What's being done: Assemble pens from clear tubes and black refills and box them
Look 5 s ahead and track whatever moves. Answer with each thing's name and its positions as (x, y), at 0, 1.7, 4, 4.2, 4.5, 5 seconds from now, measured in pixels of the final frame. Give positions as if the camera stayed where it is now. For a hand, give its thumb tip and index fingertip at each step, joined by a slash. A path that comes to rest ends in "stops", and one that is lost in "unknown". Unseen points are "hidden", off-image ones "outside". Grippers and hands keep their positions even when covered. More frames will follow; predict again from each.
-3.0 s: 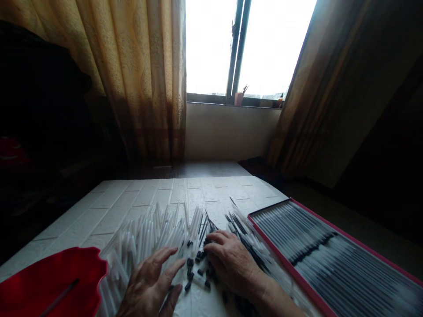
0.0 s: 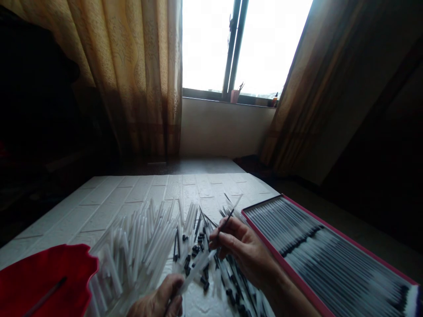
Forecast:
right hand: (217, 233)/(219, 231) (212, 245)/(207, 246) (204, 275)/(200, 272) (203, 274)/(204, 276) (203, 266)/(224, 281) (207, 270)/(200, 268)

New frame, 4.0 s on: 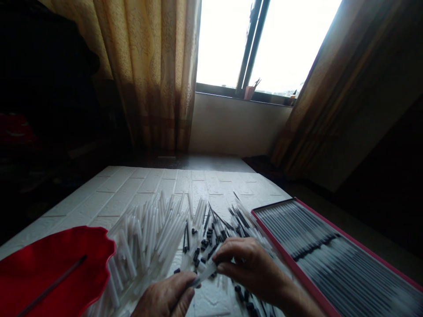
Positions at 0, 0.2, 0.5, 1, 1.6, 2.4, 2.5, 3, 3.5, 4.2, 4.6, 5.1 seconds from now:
right hand: (215, 268)/(211, 265) (214, 267)/(214, 270) (214, 260)/(234, 276) (218, 264)/(210, 261) (217, 260)/(220, 272) (217, 260)/(211, 257) (220, 264)/(213, 261) (217, 258)/(223, 270) (213, 252)/(234, 277) (217, 261)/(224, 271) (212, 256)/(236, 273) (219, 261)/(215, 262)

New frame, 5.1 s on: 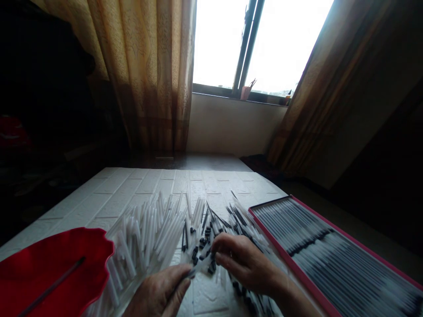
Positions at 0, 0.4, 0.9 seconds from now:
left hand: (189, 282)/(198, 283) (188, 287)/(198, 274) (186, 279)/(192, 267)
right hand: (217, 258)/(214, 259) (212, 253)/(229, 270) (215, 257)/(211, 259)

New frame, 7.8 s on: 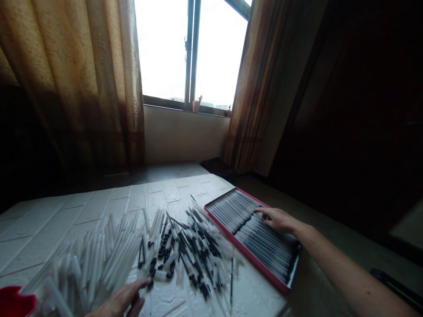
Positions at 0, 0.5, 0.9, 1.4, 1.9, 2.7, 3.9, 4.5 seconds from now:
right hand: (266, 221)/(253, 212) (264, 220)/(254, 216) (263, 219)/(251, 216) (249, 214)/(240, 207) (169, 239)/(164, 243) (150, 288)/(145, 291) (151, 276)/(152, 270) (186, 245)/(187, 253)

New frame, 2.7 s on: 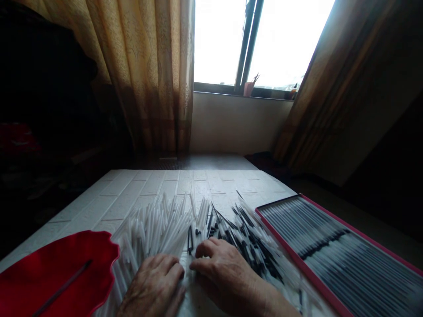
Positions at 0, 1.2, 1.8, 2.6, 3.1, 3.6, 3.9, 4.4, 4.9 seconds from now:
clear pen tube: hidden (187, 239) (191, 249) (191, 249) (211, 227) (219, 231) (221, 229) (210, 241) (180, 282)
black pen refill: hidden hidden (226, 244) (169, 240) (184, 248) (185, 247) (185, 249) (181, 253) (178, 283)
left hand: (176, 283)/(184, 278) (170, 272)/(186, 255) (175, 270)/(186, 256) (174, 255)/(181, 264) (176, 260)/(184, 249) (177, 260)/(185, 251) (176, 261)/(187, 251) (177, 262)/(183, 244) (164, 247)/(175, 236)
right hand: (200, 278)/(196, 278) (200, 264)/(200, 257) (238, 248)/(239, 257) (204, 254)/(197, 247) (228, 229)/(225, 230) (238, 227)/(234, 228) (241, 226)/(236, 227) (232, 238)/(226, 239) (206, 270)/(198, 272)

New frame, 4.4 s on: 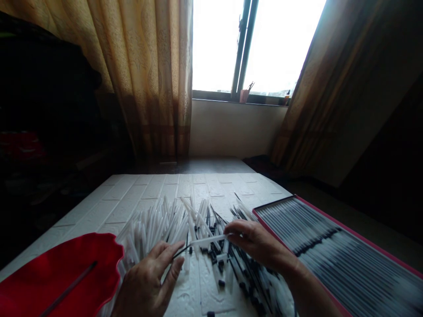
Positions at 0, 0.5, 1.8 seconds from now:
clear pen tube: (209, 240) (182, 278) (176, 256)
black pen refill: (182, 251) (180, 279) (177, 259)
left hand: (178, 259)/(184, 243) (167, 244)/(176, 234) (177, 246)/(178, 247)
right hand: (229, 236)/(224, 237) (205, 266)/(198, 268) (216, 310)/(208, 302)

